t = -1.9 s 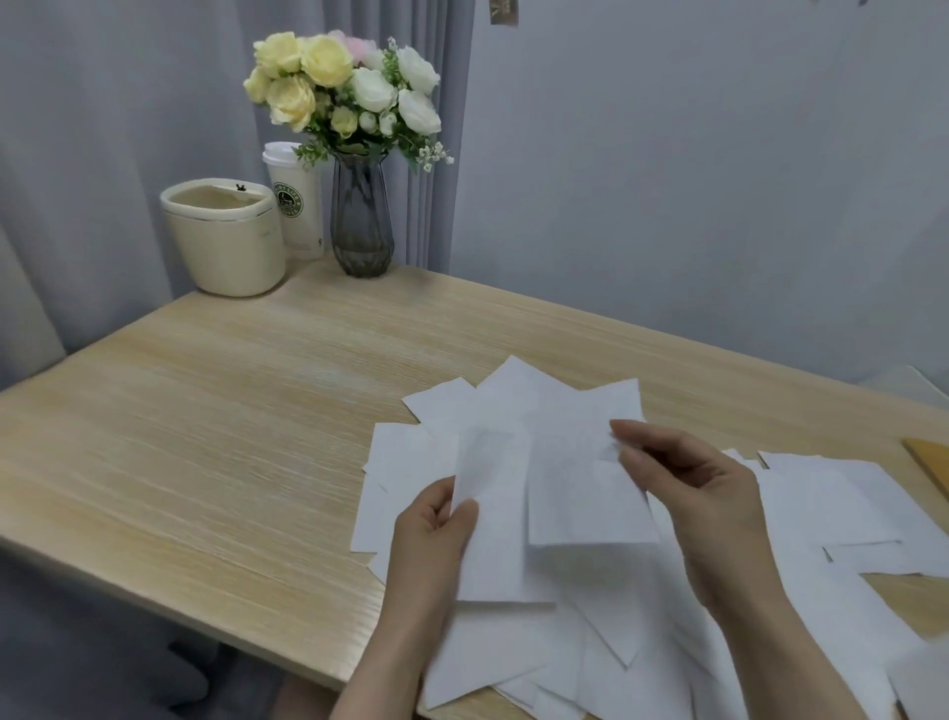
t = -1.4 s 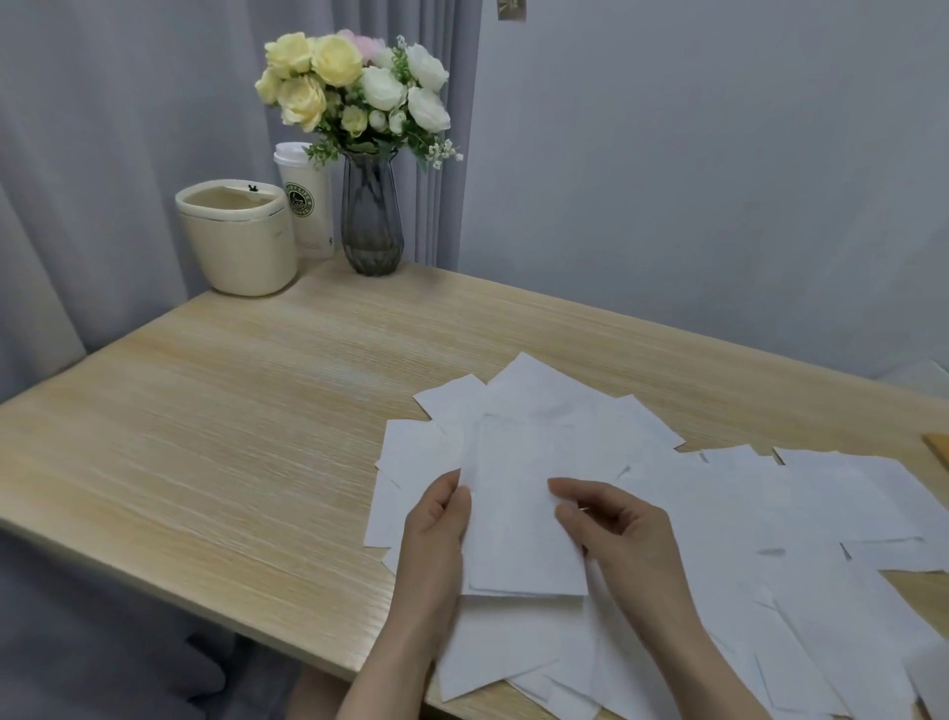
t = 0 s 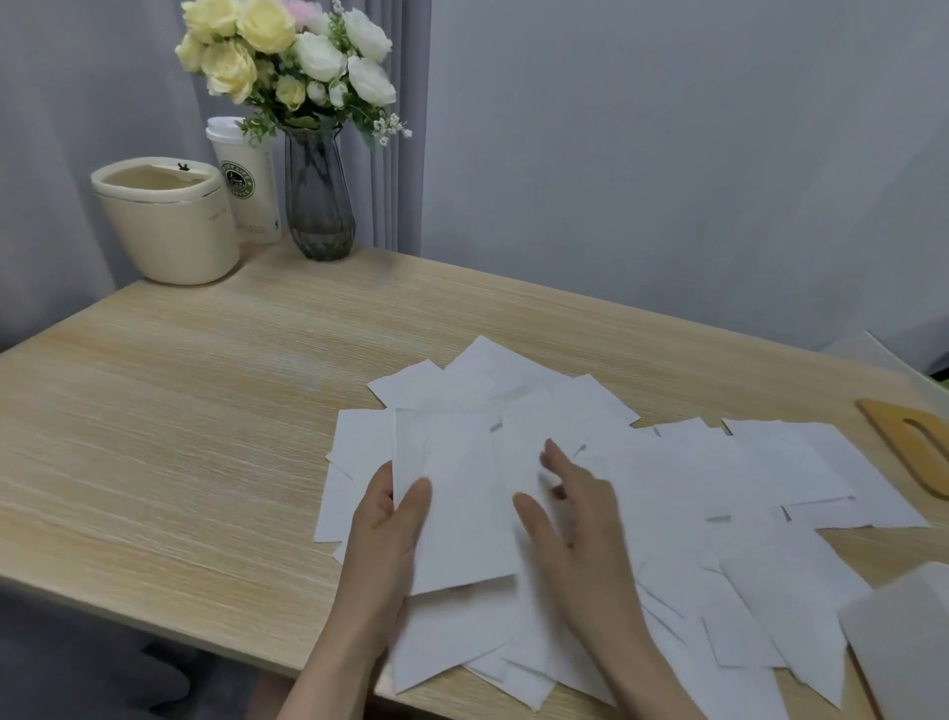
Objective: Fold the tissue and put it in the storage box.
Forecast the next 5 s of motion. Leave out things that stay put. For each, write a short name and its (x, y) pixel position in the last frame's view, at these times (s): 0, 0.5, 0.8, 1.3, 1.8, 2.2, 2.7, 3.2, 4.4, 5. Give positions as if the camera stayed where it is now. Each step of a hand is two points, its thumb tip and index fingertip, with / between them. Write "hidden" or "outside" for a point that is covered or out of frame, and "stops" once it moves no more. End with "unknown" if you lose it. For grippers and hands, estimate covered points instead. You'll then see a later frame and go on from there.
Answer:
white folded tissue: (454, 499) (450, 498) (450, 498) (431, 505) hidden hidden hidden hidden hidden hidden
white folded tissue: hidden (560, 532) (570, 524) (513, 479) (457, 492) (451, 498) (449, 503) (484, 488) (592, 482) (920, 555)
left hand: (425, 479)/(435, 455) (420, 480)/(431, 457) (422, 484)/(433, 458) (430, 478)/(435, 458) (405, 449)/(419, 444) (410, 470)/(435, 457) (430, 480)/(435, 455) (492, 487)/(482, 447) (529, 446)/(500, 396) (845, 554)/(861, 505)
right hand: (520, 492)/(541, 438) (566, 509)/(574, 500) (595, 496)/(590, 508) (542, 480)/(538, 480) (490, 486)/(491, 495) (487, 486)/(488, 489) (492, 491)/(494, 459) (499, 488)/(523, 425) (671, 517)/(673, 448) outside

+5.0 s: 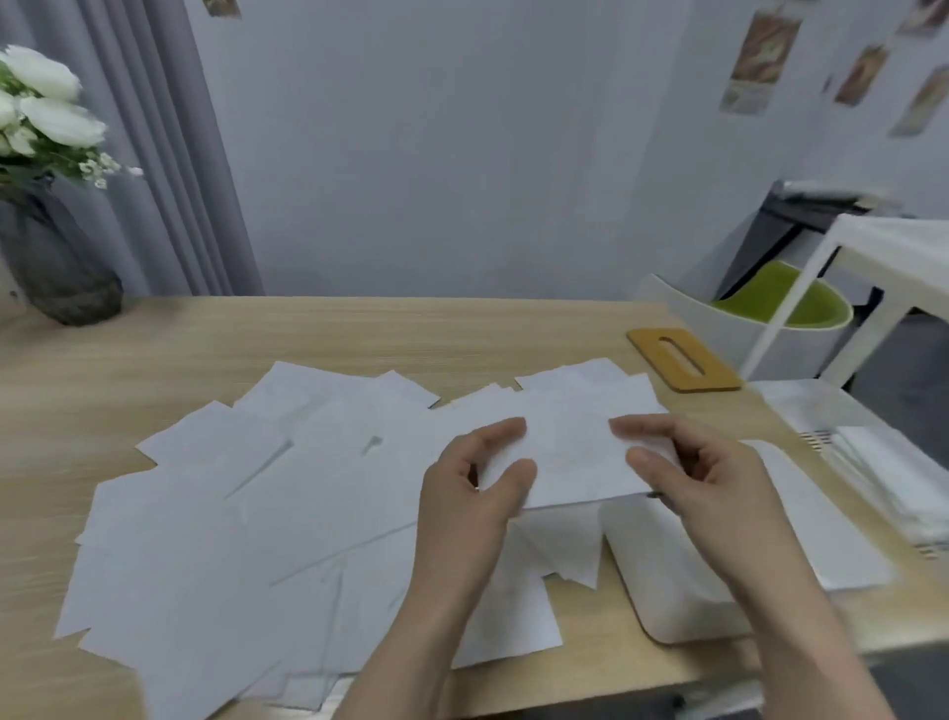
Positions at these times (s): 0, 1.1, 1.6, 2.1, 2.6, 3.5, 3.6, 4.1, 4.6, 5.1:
white folded tissue: (575, 445) (710, 533) (710, 540) (711, 543) (712, 531) (712, 531) (712, 531) (712, 531) (712, 531) hidden
white folded tissue: (323, 508) (323, 508) (323, 508) (323, 508) (323, 508) (323, 508) (323, 508) (323, 508) (310, 513) (318, 483)
left hand: (530, 464)/(529, 420) (721, 520)/(689, 520) (707, 513)/(666, 541) (709, 510)/(668, 549) (704, 509)/(696, 505) (335, 493)/(347, 464) (295, 493)/(303, 457) (245, 517)/(251, 477) (240, 516)/(249, 480) (238, 481)/(230, 458)
right hand: (633, 452)/(612, 427) (793, 510)/(764, 507) (799, 509)/(766, 506) (785, 521)/(774, 517) (777, 516)/(771, 511) (520, 471)/(513, 433) (476, 482)/(468, 442) (327, 486)/(325, 433) (333, 459)/(340, 463) (355, 490)/(351, 487)

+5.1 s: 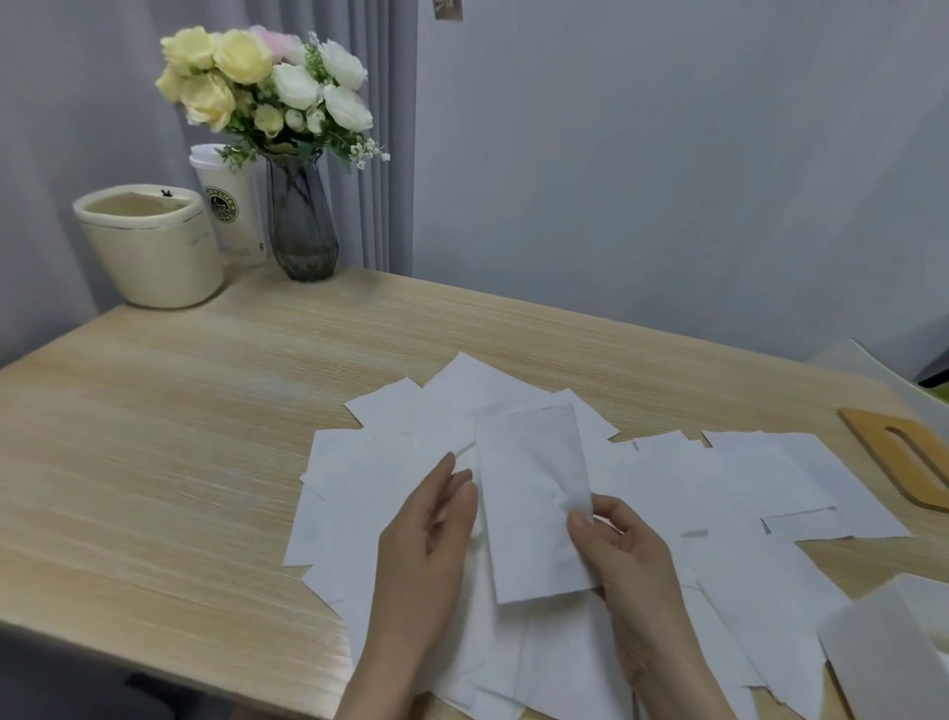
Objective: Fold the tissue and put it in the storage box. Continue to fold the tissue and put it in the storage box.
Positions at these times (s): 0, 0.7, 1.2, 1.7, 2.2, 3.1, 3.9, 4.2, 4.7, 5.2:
white folded tissue: (535, 502) (461, 512) (367, 505) (367, 505) (369, 507) (400, 508) (438, 507) hidden hidden hidden
white folded tissue: hidden hidden (432, 434) (432, 434) (438, 432) (533, 481) (542, 475) (442, 498) (434, 503) (436, 510)
left hand: (477, 481)/(457, 450) (435, 511)/(458, 497) (339, 499)/(356, 477) (342, 502)/(354, 477) (342, 502)/(357, 476) (374, 506)/(390, 484) (403, 501)/(418, 475) (397, 490)/(418, 477) (392, 492)/(412, 473) (401, 502)/(415, 476)
right hand: (565, 519)/(559, 514) (496, 530)/(487, 521) (496, 488)/(484, 469) (459, 440)/(467, 412) (478, 430)/(467, 414) (580, 503)/(608, 536) (579, 501)/(577, 514) (484, 513)/(485, 532) (475, 519)/(476, 539) (485, 520)/(488, 537)

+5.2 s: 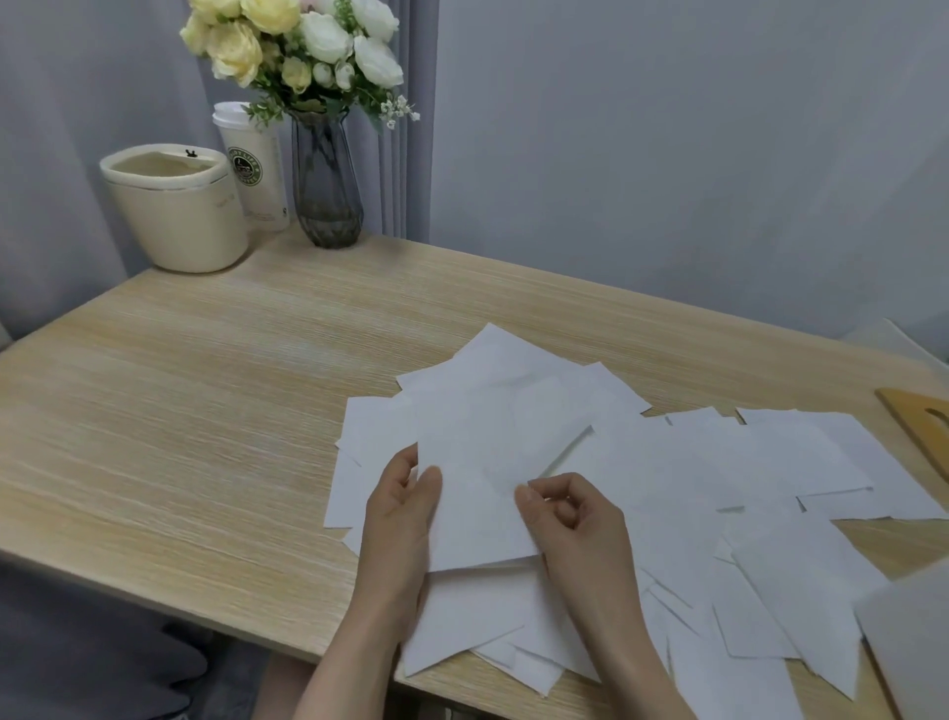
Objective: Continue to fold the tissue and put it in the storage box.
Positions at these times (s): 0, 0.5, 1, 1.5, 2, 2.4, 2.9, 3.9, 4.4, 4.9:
white folded tissue: (476, 478) (474, 480) (475, 480) (474, 481) (474, 480) (475, 481) (457, 480) hidden hidden hidden
white folded tissue: (555, 419) (554, 418) (571, 458) (618, 464) (610, 459) (617, 501) (556, 455) (473, 475) (482, 467) (510, 463)
left hand: (437, 469)/(452, 444) (434, 469)/(449, 446) (435, 471)/(450, 446) (436, 471)/(453, 447) (435, 471)/(451, 448) (436, 471)/(450, 446) (427, 466)/(447, 444) (438, 467)/(451, 445) (437, 453)/(452, 433) (475, 461)/(478, 437)
right hand: (522, 489)/(526, 506) (539, 438)/(558, 464) (600, 458)/(603, 468) (646, 465)/(635, 472) (631, 449)/(623, 447) (649, 498)/(645, 501) (592, 449)/(595, 462) (512, 462)/(514, 476) (527, 470)/(536, 449) (554, 506)/(547, 483)

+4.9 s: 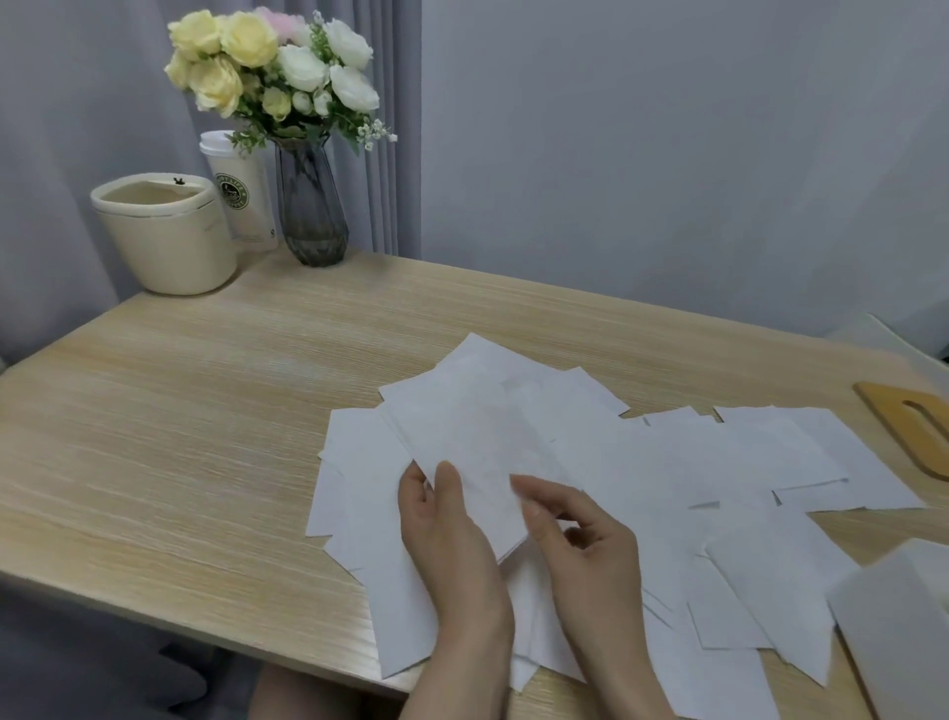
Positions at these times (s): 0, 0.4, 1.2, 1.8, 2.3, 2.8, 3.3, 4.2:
white folded tissue: (477, 465) (600, 487) outside outside outside outside outside outside
left hand: (447, 465)/(451, 442) (534, 464)/(527, 423) (911, 589)/(933, 551) outside outside outside outside (794, 566)/(782, 498)
right hand: (524, 506)/(513, 483) (695, 488)/(675, 475) outside outside outside outside outside outside

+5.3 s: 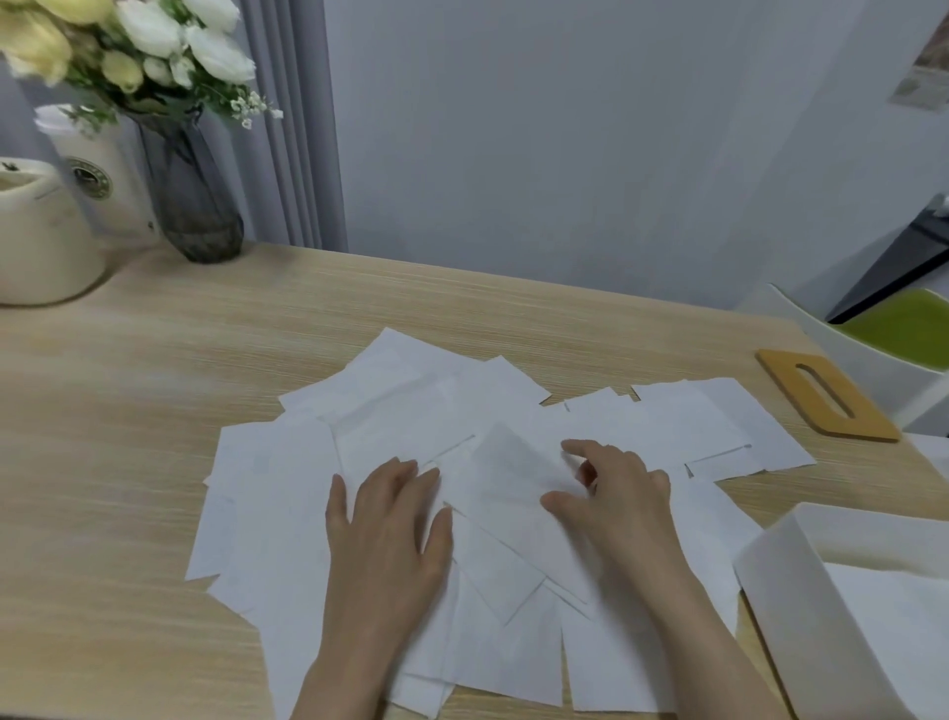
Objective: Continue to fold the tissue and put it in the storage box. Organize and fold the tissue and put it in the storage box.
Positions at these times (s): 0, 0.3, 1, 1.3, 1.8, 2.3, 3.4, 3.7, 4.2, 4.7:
white folded tissue: (522, 508) (535, 514) (476, 491) (462, 494) (434, 485) (435, 489) (436, 493) (434, 492) (394, 499) hidden
white folded tissue: hidden hidden (558, 458) (558, 458) (558, 458) (540, 459) (569, 512) (580, 511) (437, 496) (381, 493)
left hand: (442, 511)/(441, 478) (442, 515)/(442, 486) (448, 486)/(453, 466) (443, 487)/(453, 481) (410, 493)/(422, 474) (411, 495)/(421, 472) (410, 496)/(421, 475) (407, 496)/(419, 474) (385, 488)/(408, 469) (384, 482)/(407, 470)
right hand: (546, 484)/(558, 434) (563, 482)/(565, 498) (519, 523)/(499, 492) (507, 525)/(487, 491) (596, 496)/(637, 455) (596, 470)/(633, 435) (598, 484)/(589, 491) (612, 519)/(603, 522) (505, 486)/(482, 495) (467, 485)/(439, 492)

